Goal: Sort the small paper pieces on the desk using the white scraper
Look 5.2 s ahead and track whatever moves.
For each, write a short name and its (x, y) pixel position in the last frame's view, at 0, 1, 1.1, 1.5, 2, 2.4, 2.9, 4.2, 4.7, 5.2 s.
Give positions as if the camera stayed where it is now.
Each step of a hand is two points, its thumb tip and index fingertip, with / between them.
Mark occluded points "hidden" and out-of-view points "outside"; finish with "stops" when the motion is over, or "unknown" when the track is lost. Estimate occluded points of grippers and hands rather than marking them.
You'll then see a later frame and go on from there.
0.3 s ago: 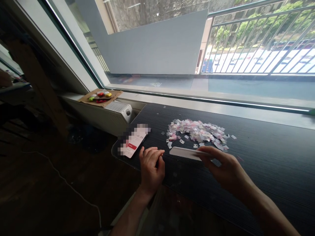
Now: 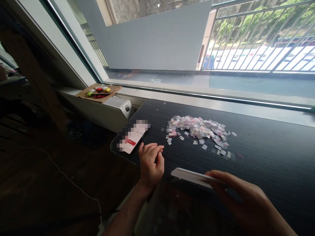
white scraper: (197, 178) (207, 186) (207, 186) (204, 186) (231, 178) (266, 173) (260, 175) (301, 203) (266, 175) (261, 174)
left hand: (159, 152)/(165, 148) (159, 152)/(164, 148) (159, 152)/(164, 148) (159, 152)/(164, 149) (159, 152)/(164, 149) (159, 152)/(162, 149) (158, 153)/(163, 149) (223, 178)/(231, 168) (191, 167)/(196, 162) (184, 161)/(190, 158)
right hand: (211, 181)/(203, 177) (216, 177)/(211, 172) (218, 177)/(212, 171) (214, 178)/(207, 173) (255, 183)/(248, 173) (296, 182)/(284, 173) (287, 185)/(271, 175) outside (295, 183)/(281, 170) (279, 194)/(269, 177)

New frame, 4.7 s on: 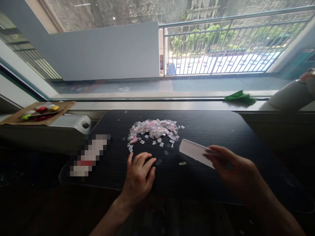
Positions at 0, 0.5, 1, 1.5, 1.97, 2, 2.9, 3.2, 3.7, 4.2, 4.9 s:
white scraper: (199, 153) (193, 154) (181, 155) (178, 172) (206, 176) (201, 172) (213, 160) (219, 170) (216, 175) (220, 174) (203, 153)
left hand: (151, 167)/(156, 160) (145, 163)/(151, 159) stops
right hand: (211, 153)/(206, 146) (203, 164)/(197, 154) (190, 166)/(182, 158) (196, 186)/(186, 176) (216, 184)/(207, 175) (216, 184)/(207, 175) (228, 165)/(222, 157) (228, 165)/(221, 158) (223, 170)/(215, 165) (228, 169)/(220, 162) (211, 152)/(204, 147)

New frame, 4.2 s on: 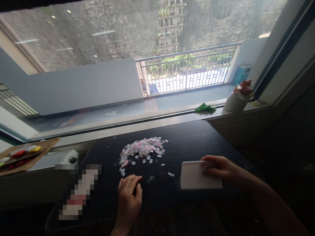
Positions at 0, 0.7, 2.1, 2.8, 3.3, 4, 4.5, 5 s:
white scraper: (200, 175) (185, 160) (192, 177) (192, 182) (198, 182) (162, 168) (156, 191) (162, 195)
left hand: (137, 184)/(141, 178) (137, 184)/(142, 179) (137, 184)/(141, 179) (137, 184)/(141, 179) (137, 184)/(142, 178) (126, 181)/(132, 175) (120, 187)/(127, 182) (120, 188)/(127, 181)
right hand: (204, 168)/(199, 165) (190, 158)/(186, 155) (195, 171)/(190, 169) (194, 175)/(189, 172) (200, 177)/(195, 173) (166, 163)/(165, 159) (157, 181)/(155, 182) (167, 184)/(163, 182)

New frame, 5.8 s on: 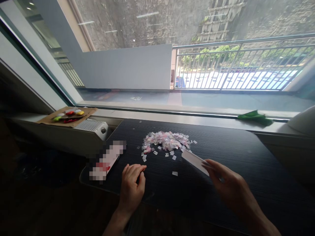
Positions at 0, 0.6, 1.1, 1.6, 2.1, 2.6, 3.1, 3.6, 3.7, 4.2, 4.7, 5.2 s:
white scraper: (197, 163) (183, 165) (198, 173) (199, 190) (205, 191) (193, 199) (194, 198) (194, 203) (193, 179) (184, 171) (198, 184) (205, 178)
right hand: (211, 168)/(203, 162) (197, 166)/(188, 163) (212, 177)/(203, 171) (215, 189)/(206, 184) (215, 193)/(210, 183) (200, 190)/(194, 188) (201, 189)/(196, 185) (204, 195)/(197, 188) (204, 180)/(199, 173) (197, 173)/(191, 173) (211, 182)/(204, 182) (221, 181)/(213, 180)

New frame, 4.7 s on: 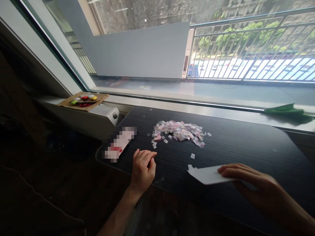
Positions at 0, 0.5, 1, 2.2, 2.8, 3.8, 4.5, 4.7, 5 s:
white scraper: (211, 175) (218, 171) (243, 181) (245, 192) (233, 191) (199, 155) (189, 152) (188, 156) (189, 158)
left hand: (151, 157)/(157, 155) (151, 157)/(157, 155) (151, 157)/(156, 155) (152, 157)/(155, 153) (152, 158)/(156, 154) (150, 159)/(157, 155) (149, 155)/(155, 153) (149, 154)/(155, 153) (160, 161)/(168, 154)
right hand: (226, 175)/(218, 175) (238, 176)/(228, 173) (256, 181)/(250, 171) (262, 193)/(249, 179) (241, 186)/(231, 180) (213, 160)/(204, 153) (201, 159)/(192, 153) (201, 161)/(191, 156) (202, 164)/(194, 159)

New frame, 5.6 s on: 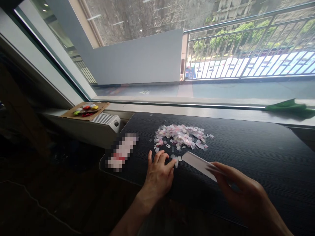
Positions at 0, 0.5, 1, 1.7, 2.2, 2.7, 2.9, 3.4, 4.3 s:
white scraper: (201, 166) (205, 175) (209, 176) (217, 185) (224, 192) (215, 183) (197, 173) (208, 179) (220, 186)
left hand: (170, 167)/(177, 161) (168, 172)/(174, 166) (169, 173)/(174, 166) (171, 173)/(177, 167) (182, 178)/(194, 172) (166, 172)/(172, 170) (165, 167)/(170, 165) (166, 169)/(172, 167) (176, 177)/(182, 175)
right hand: (215, 171)/(206, 164) (216, 178)/(210, 167) (224, 181)/(217, 168) (231, 187)/(224, 176) (240, 194)/(231, 182) (231, 189)/(226, 176) (210, 179)/(202, 168) (221, 181)/(215, 170) (233, 189)/(228, 176)

